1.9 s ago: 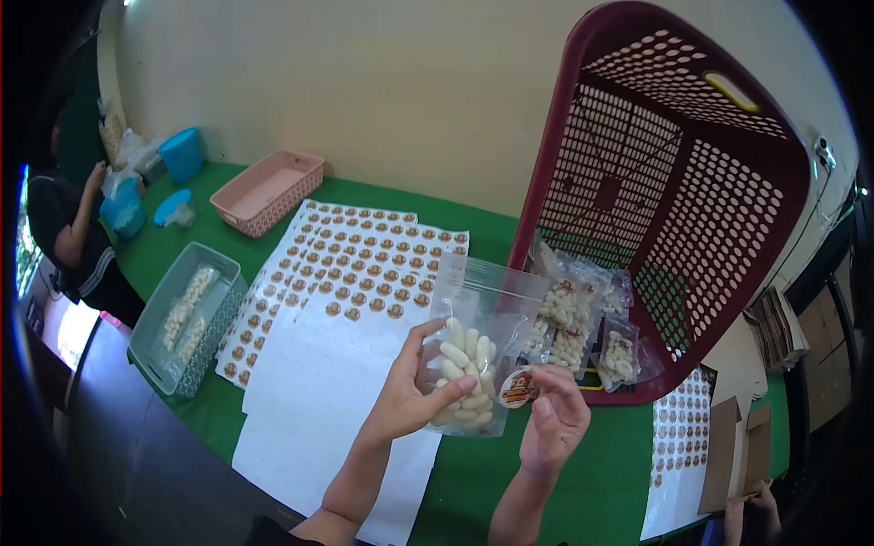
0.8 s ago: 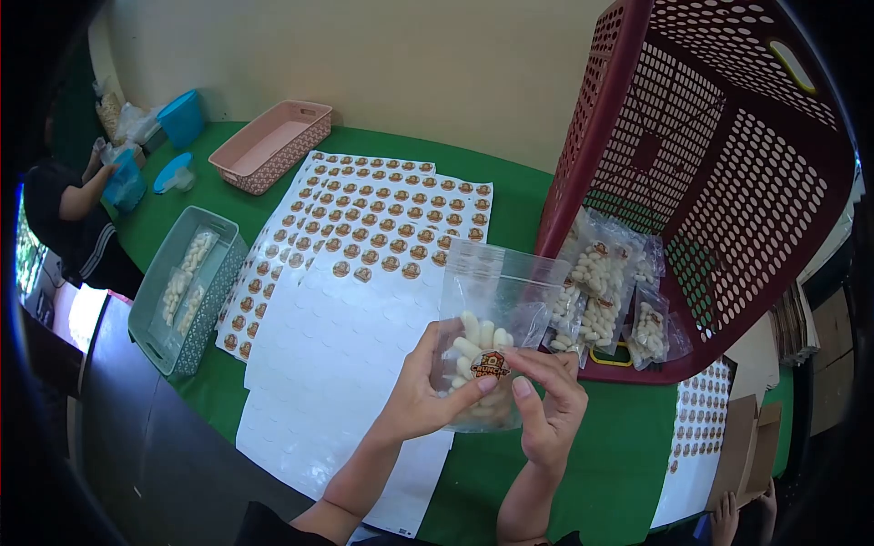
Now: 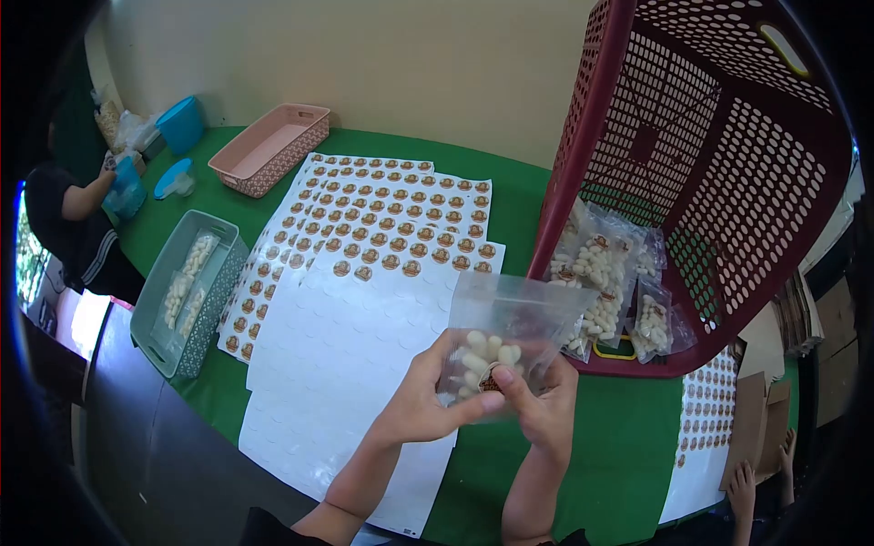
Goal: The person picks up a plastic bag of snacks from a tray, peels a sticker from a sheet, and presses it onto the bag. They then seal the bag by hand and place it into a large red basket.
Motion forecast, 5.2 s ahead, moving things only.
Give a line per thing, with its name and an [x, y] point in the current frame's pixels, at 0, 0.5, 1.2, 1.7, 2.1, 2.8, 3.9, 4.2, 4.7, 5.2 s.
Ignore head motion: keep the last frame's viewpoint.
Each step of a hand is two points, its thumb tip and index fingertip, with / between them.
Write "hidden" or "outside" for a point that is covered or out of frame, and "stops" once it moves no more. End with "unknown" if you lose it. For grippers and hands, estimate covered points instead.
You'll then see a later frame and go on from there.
clear zip bag of white snacks: [503, 348] [490, 328] [449, 370] [479, 393] [475, 395] [485, 381] [476, 481] [457, 460] [496, 427] [655, 344]
round brown logo sticker: [494, 379] [486, 353] [453, 399] [475, 423] [469, 422] [467, 405] hidden hidden [493, 444] hidden
left hand: [500, 394]/[487, 342] [474, 348]/[470, 320] [425, 333]/[433, 325] [470, 358]/[474, 354] [471, 351]/[473, 354] [476, 360]/[460, 324] [448, 472]/[460, 443] [484, 505]/[447, 387] [488, 440]/[481, 400] [239, 319]/[237, 306]
right hand: [498, 369]/[507, 347] [496, 346]/[494, 327] [450, 405]/[460, 369] [511, 367]/[509, 363] [512, 365]/[507, 362] [541, 365]/[524, 355] [512, 478]/[498, 464] [461, 507]/[457, 448] [504, 419]/[509, 407] [663, 347]/[670, 338]

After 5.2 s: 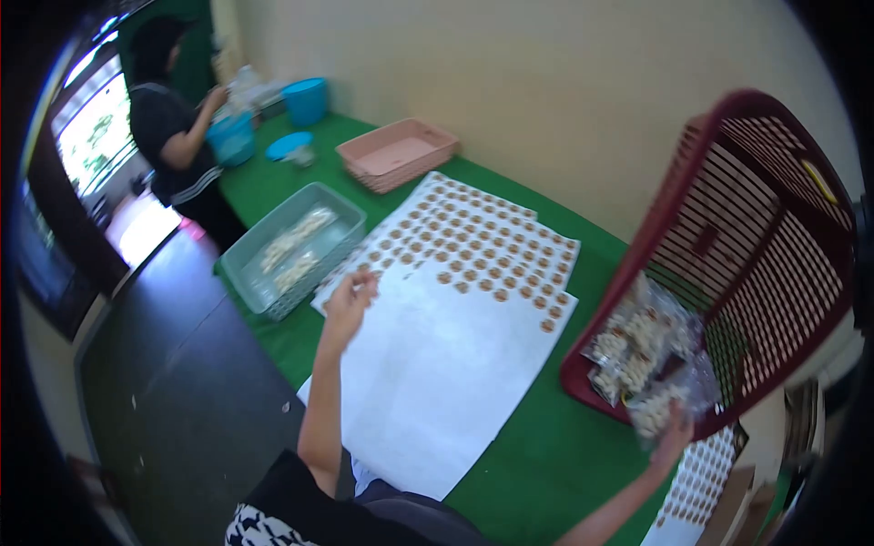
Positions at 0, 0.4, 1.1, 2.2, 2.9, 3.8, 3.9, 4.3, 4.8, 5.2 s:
clear zip bag of white snacks: [295, 270] [295, 270] [271, 286] [513, 421] [514, 438] [518, 452] stops
round brown logo sticker: [462, 287] [462, 287] [462, 287] [541, 447] [517, 455] [508, 463] [510, 464] [508, 466] [509, 459] hidden
left hand: [373, 287]/[371, 277] [285, 289]/[274, 270] [288, 293]/[289, 295] [505, 449]/[494, 385] [500, 443]/[513, 429] [508, 463]/[505, 445] [512, 463]/[510, 448] [507, 468]/[507, 457] [501, 462]/[494, 460] [505, 476]/[504, 465]
right hand: [675, 406]/[683, 403] [681, 412]/[699, 413] [454, 340]/[461, 317] [542, 461]/[553, 450] [512, 470]/[517, 464] [509, 473]/[509, 469] [513, 471]/[508, 470] [513, 471]/[507, 469] [515, 462]/[511, 471] [507, 470]/[512, 471]

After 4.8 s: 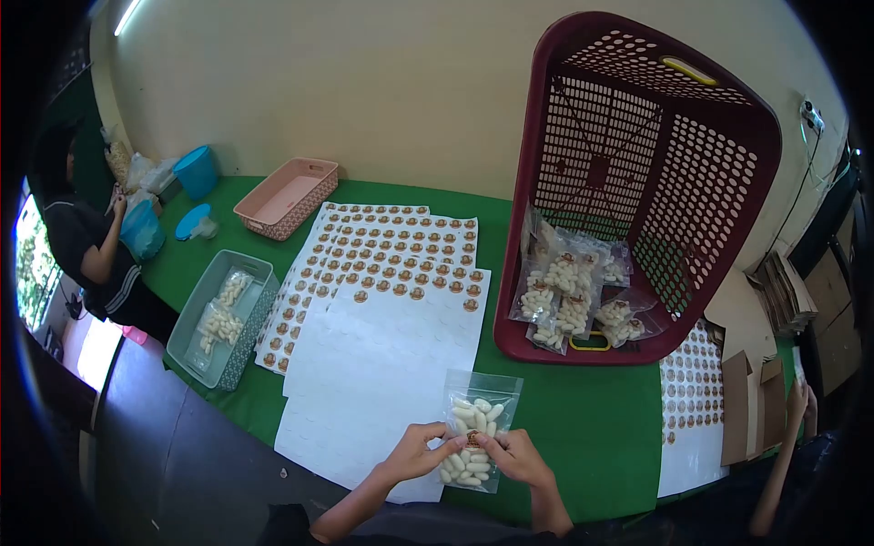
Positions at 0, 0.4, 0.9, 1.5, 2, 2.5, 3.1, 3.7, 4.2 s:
clear zip bag of white snacks: [478, 431] [478, 434] [478, 442] [452, 453] [449, 461] [465, 448] [458, 428] [465, 429] [471, 460]
left hand: [463, 443]/[458, 443] [473, 454]/[471, 445] [467, 454]/[471, 443] [452, 441]/[456, 416] [452, 443]/[454, 442] [460, 435]/[466, 429] [452, 417]/[451, 411] [473, 461]/[459, 401] [468, 442]/[465, 445]
right hand: [478, 438]/[482, 448] [474, 449]/[484, 448] [470, 457]/[469, 437] [457, 453]/[457, 442] [450, 465]/[449, 449] [476, 434]/[475, 426] [474, 433]/[472, 425] [480, 441]/[480, 430] [490, 446]/[492, 450]

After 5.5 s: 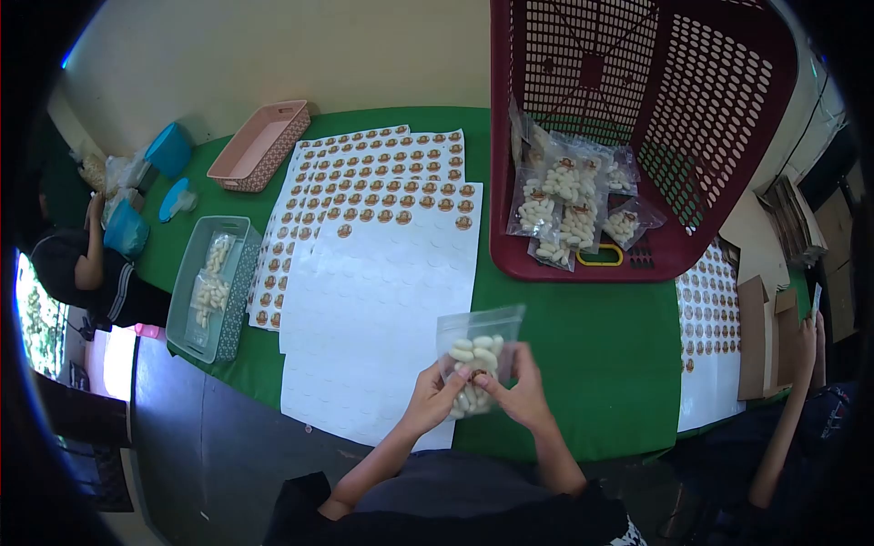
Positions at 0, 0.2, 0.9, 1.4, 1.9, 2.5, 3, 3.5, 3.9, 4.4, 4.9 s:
clear zip bag of white snacks: [477, 362] [474, 370] [627, 218] stops
clear zip bag of white snacks: [210, 293] [210, 293] [210, 293] [210, 293] [214, 289] [190, 319] [245, 342] [222, 336] [215, 341] [182, 311] [224, 359]
round brown logo sticker: [344, 231] [344, 231] [344, 231] [344, 231] [344, 231] [344, 231] [344, 231] [344, 228] [371, 217] [219, 340] [281, 387]
left hand: [466, 368]/[474, 356] [461, 364]/[468, 367] [307, 315]/[291, 305] [220, 293]/[219, 301] [212, 291]/[215, 296] [217, 344]/[221, 339] [253, 348]/[243, 337] [221, 332]/[226, 328] [219, 345]/[224, 329] [193, 321]/[207, 290] [250, 376]/[263, 333]
right hand: [482, 370]/[494, 356] [472, 382]/[475, 374] [610, 291]/[635, 277] [537, 331]/[540, 323] [496, 329]/[495, 326] [397, 315]/[400, 312] [326, 240]/[338, 227] [333, 231]/[341, 231] [368, 210]/[369, 216] [209, 363]/[198, 350] [271, 409]/[250, 402]

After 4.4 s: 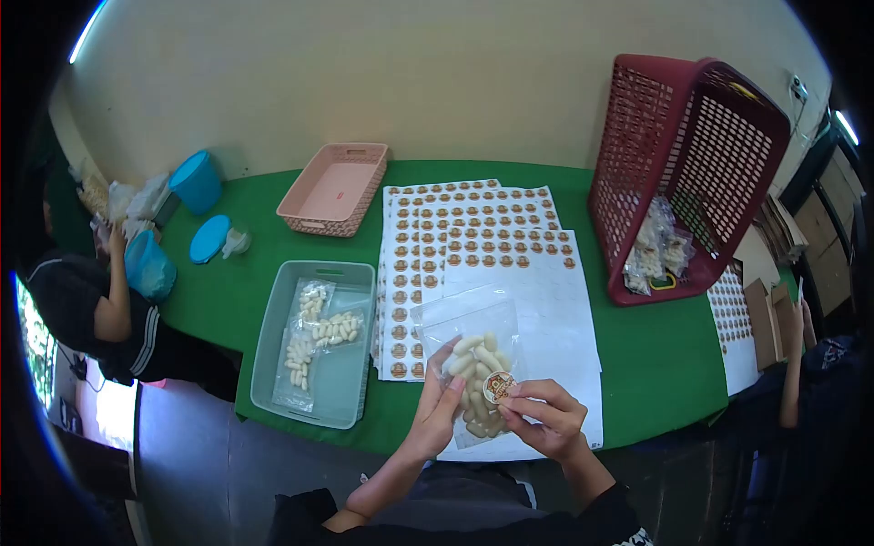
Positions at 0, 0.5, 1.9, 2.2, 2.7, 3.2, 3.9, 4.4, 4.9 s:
clear zip bag of white snacks: [475, 366] [605, 381] [693, 315] [689, 332] [684, 339] [671, 339] [674, 338] stops
round brown logo sticker: [498, 388] [599, 395] [664, 341] [657, 353] [652, 354] [641, 351] [650, 356] stops
left hand: [461, 377]/[456, 341] [578, 397]/[569, 361] [671, 344]/[655, 318] [664, 353]/[652, 332] [665, 356]/[650, 340] [658, 352]/[648, 340] [663, 352]/[643, 331] [660, 352]/[641, 326] [669, 364]/[641, 331]
right hand: [504, 412]/[510, 400] [604, 412]/[613, 405] [671, 373]/[677, 356] [674, 356]/[662, 344] [666, 353]/[653, 353] [681, 337]/[668, 351] [663, 352]/[654, 340] [661, 363]/[651, 351] [662, 349]/[655, 341]

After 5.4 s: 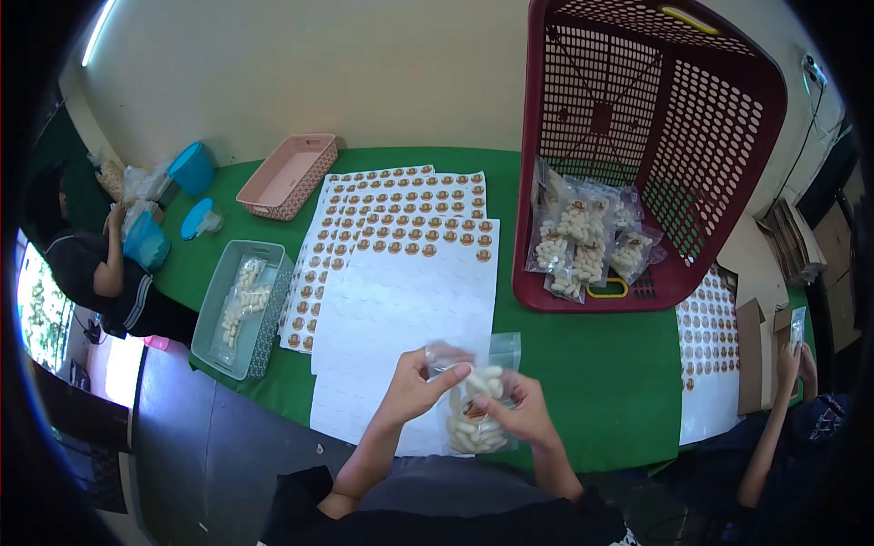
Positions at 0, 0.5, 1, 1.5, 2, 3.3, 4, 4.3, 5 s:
clear zip bag of white snacks: [477, 396] [485, 400] [487, 391] [503, 361] [494, 413] [482, 373] [624, 225] [624, 225] hidden
round brown logo sticker: [475, 408] [487, 412] [486, 404] [496, 371] hidden [489, 387] hidden hidden hidden
left hand: [459, 364]/[464, 352] [489, 385]/[490, 382] [479, 369]/[481, 365] [482, 376]/[465, 329] [497, 388]/[500, 388] [485, 378]/[485, 349] [387, 380]/[365, 357] [385, 384]/[362, 363] [354, 396]/[347, 366]
right hand: [476, 402]/[478, 386] [497, 381]/[495, 376] [514, 361]/[513, 362] [537, 361]/[536, 354] [508, 394]/[508, 387] [491, 378]/[501, 359] [605, 278]/[627, 278] [438, 319]/[440, 291] [418, 273]/[423, 248]

